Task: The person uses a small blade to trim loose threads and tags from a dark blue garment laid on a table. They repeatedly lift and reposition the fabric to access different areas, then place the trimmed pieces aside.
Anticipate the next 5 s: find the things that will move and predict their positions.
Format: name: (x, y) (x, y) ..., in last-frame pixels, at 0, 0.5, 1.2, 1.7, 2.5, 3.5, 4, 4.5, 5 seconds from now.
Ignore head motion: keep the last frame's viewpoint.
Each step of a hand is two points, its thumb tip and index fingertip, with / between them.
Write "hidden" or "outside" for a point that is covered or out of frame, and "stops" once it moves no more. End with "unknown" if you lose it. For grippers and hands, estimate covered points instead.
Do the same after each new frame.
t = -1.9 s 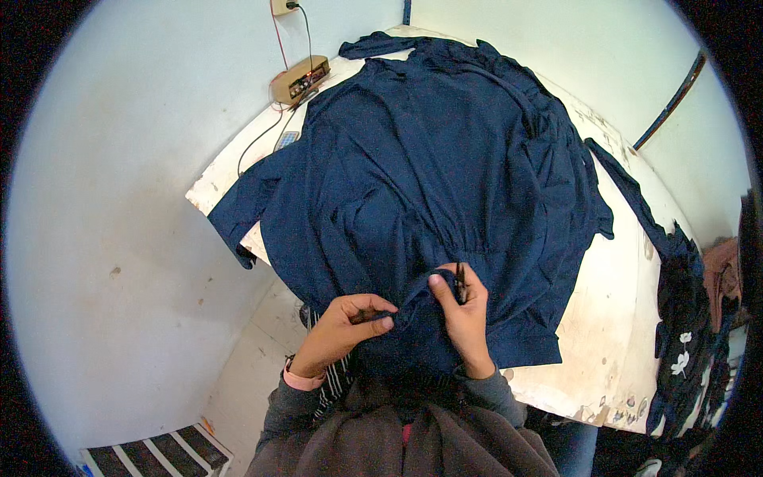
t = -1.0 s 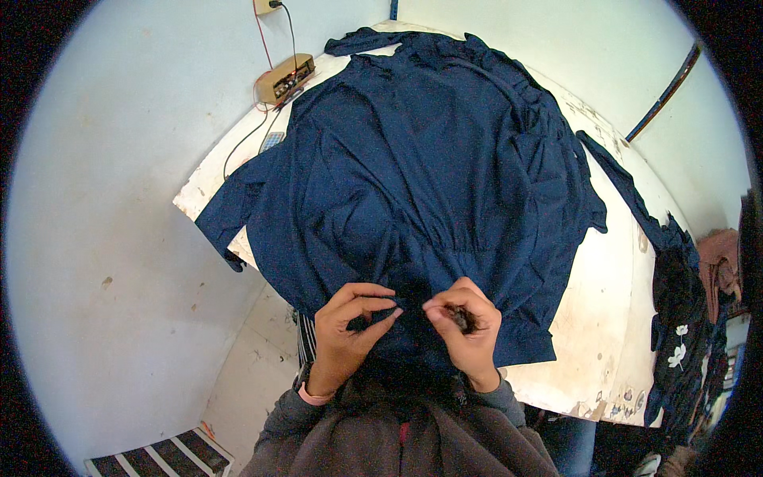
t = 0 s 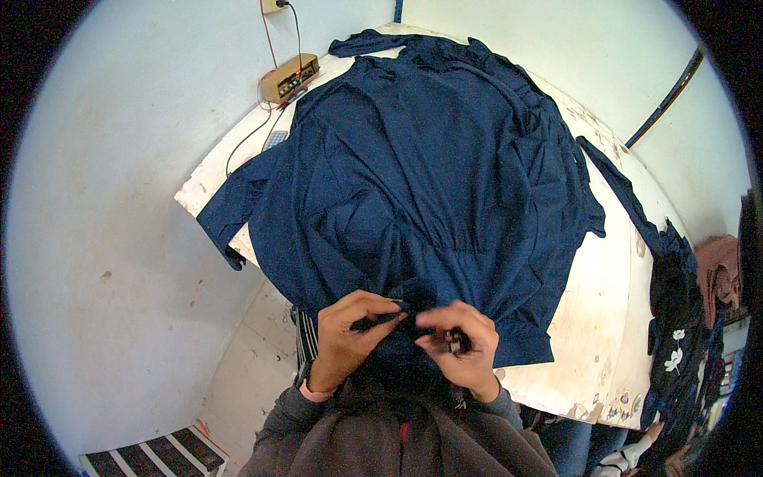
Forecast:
small black thread snips: (451, 340) (445, 319) (432, 312) (422, 310) (437, 303) (425, 298) (441, 288) (428, 295) (390, 348)
left hand: (396, 320)/(395, 305) (394, 314)/(387, 303) (397, 313)/(391, 302) (395, 307)/(393, 299) (384, 298)/(403, 292) (413, 323)/(410, 291) (322, 273)/(335, 238) (324, 292)/(313, 275) (369, 319)/(364, 289)
right hand: (423, 341)/(413, 324) (425, 325)/(435, 310) (417, 314)/(428, 308) (406, 313)/(421, 304) (426, 306)/(437, 289) (428, 307)/(437, 293) (412, 288)/(421, 292) (400, 287)/(410, 294) (399, 337)/(391, 314)

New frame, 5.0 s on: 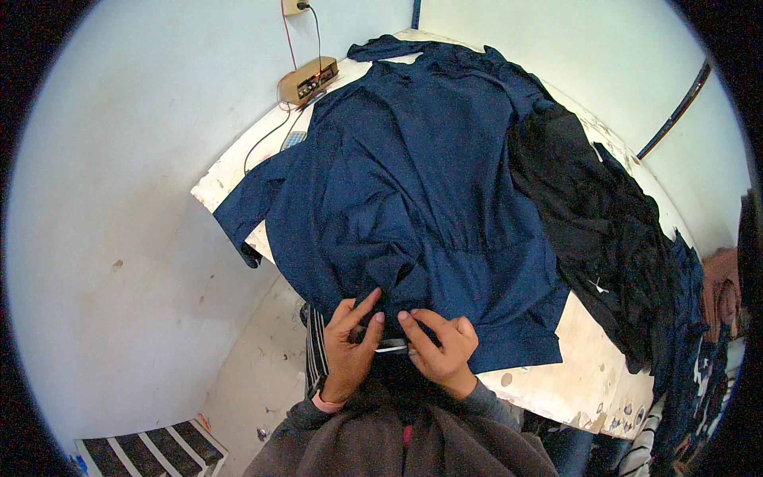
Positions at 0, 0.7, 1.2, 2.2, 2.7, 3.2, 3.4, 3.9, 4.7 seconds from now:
small black thread snips: (399, 347) (395, 347) (392, 354) (407, 321) (420, 255) (420, 247) (425, 251) (423, 252) (415, 254)
left hand: (379, 318)/(376, 288) (386, 328)/(362, 304) (382, 351)/(398, 319) (354, 338)/(347, 317) (397, 306)/(363, 259) (385, 266)/(370, 245) (329, 267)/(328, 263) (291, 287)/(288, 280) (360, 274)/(358, 273)
right hand: (409, 337)/(401, 313) (406, 342)/(390, 317) (406, 349)/(391, 335) (418, 321)/(399, 312) (398, 256)/(400, 245) (401, 242)/(403, 241) (406, 248)/(410, 247) (405, 248)/(408, 246) (399, 253)/(400, 250)

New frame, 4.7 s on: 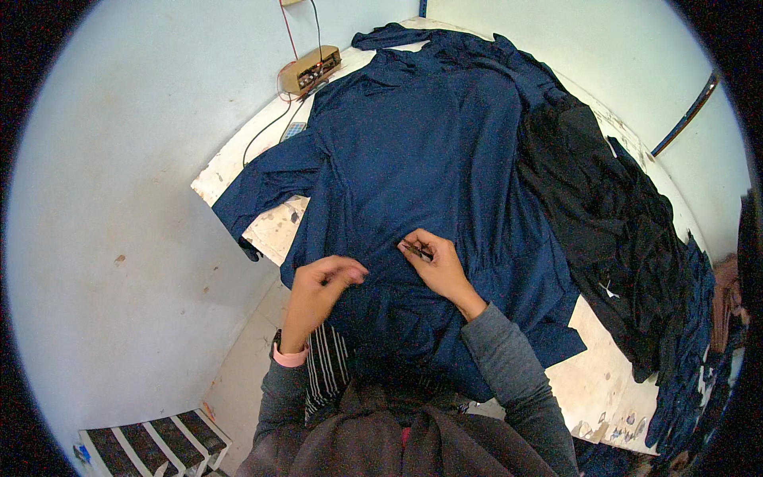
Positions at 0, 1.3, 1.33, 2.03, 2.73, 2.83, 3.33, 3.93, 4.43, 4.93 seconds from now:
left hand: (357, 271)/(355, 269) (333, 286)/(325, 277) (339, 282)/(332, 273) (350, 220)/(337, 218) (256, 222)/(257, 225) (224, 244)/(225, 245) (287, 289)/(278, 275) (234, 312)/(226, 303) (328, 154)/(326, 147) (207, 161)/(198, 153)

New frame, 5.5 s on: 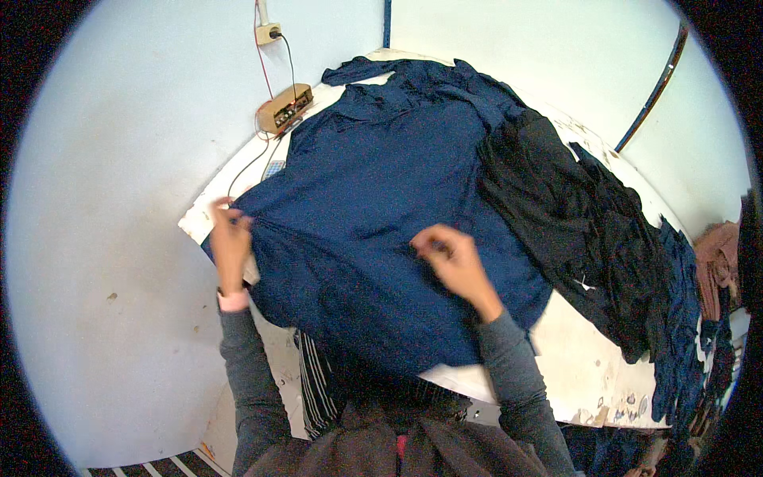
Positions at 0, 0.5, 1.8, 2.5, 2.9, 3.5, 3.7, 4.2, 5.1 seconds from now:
dark blue shirt: (387, 238) (381, 234) (391, 246) (385, 240) (378, 233) (426, 237) (403, 240) stops
small black thread snips: (436, 248) (536, 232) (434, 354) (529, 226) (573, 214) (666, 183) (639, 214) (538, 296) (471, 333)
left hand: (248, 226)/(234, 203) (285, 303)/(251, 275) (317, 353)/(327, 345) (388, 370)/(387, 325) (392, 368)/(391, 326) (428, 409)/(445, 378) (400, 386)/(402, 362) (338, 339)/(324, 320) (364, 308)/(369, 295)
right hand: (423, 247)/(418, 241) (529, 226)/(522, 229) (429, 355)/(426, 339) (509, 220)/(515, 230) (571, 185)/(571, 190) (646, 145)/(639, 133) (578, 177)/(564, 160) (522, 311)/(514, 297) (459, 340)/(467, 324)

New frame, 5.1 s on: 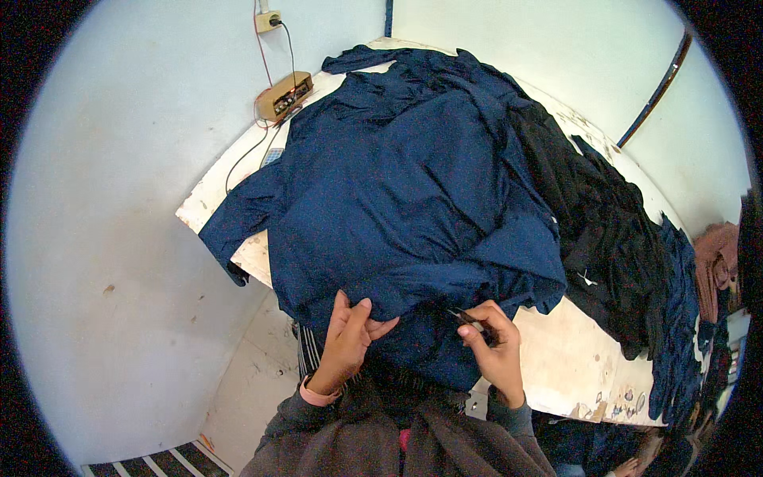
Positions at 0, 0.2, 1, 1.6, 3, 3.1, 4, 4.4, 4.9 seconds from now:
small black thread snips: (471, 323) (452, 322) (424, 323) (421, 324) (419, 307) (422, 308) (419, 306) (421, 320) (461, 323)
left hand: (362, 297)/(366, 284) (344, 302)/(346, 287) (358, 316)/(367, 303) (353, 312)/(355, 309) (384, 314)/(385, 306) (385, 315)/(385, 306) (385, 319)/(381, 307) (375, 325)/(370, 323) (326, 286)/(333, 285)
right hand: (459, 331)/(466, 314) (433, 332)/(452, 305) (408, 327)/(419, 312) (401, 327)/(409, 312) (407, 314)/(415, 298) (409, 314)/(416, 300) (410, 314)/(417, 296) (407, 328)/(414, 311) (427, 325)/(440, 315)

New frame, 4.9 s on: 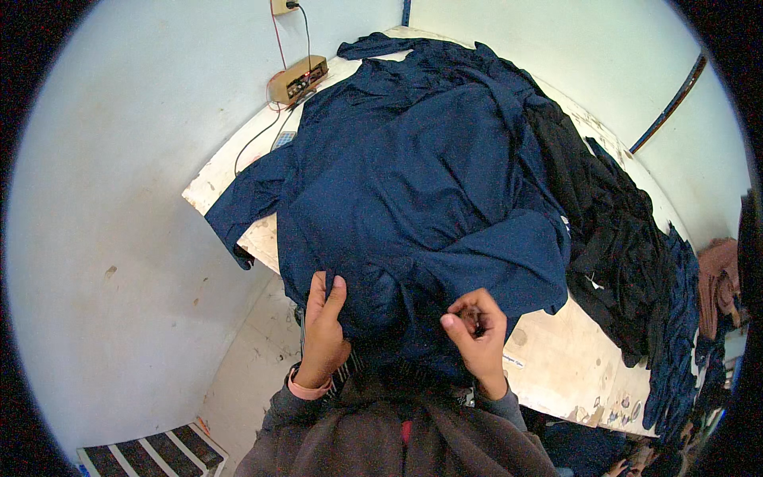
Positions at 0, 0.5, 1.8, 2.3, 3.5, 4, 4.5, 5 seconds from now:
small black thread snips: (471, 318) (429, 299) (412, 302) (408, 297) (402, 308) (447, 304) (453, 311) (444, 317)
left hand: (336, 274)/(343, 273) (390, 331)/(357, 292) (361, 304)/(354, 266) (364, 309)/(357, 270) (360, 312)/(353, 271) (386, 322)/(353, 270) (386, 319)/(351, 266) (373, 329)/(382, 319)
right hand: (437, 319)/(450, 309) (403, 310)/(404, 313) (401, 307)/(415, 296) (400, 302)/(412, 293) (397, 313)/(406, 299) (417, 303)/(417, 289) (424, 302)/(426, 300) (422, 312)/(431, 304)

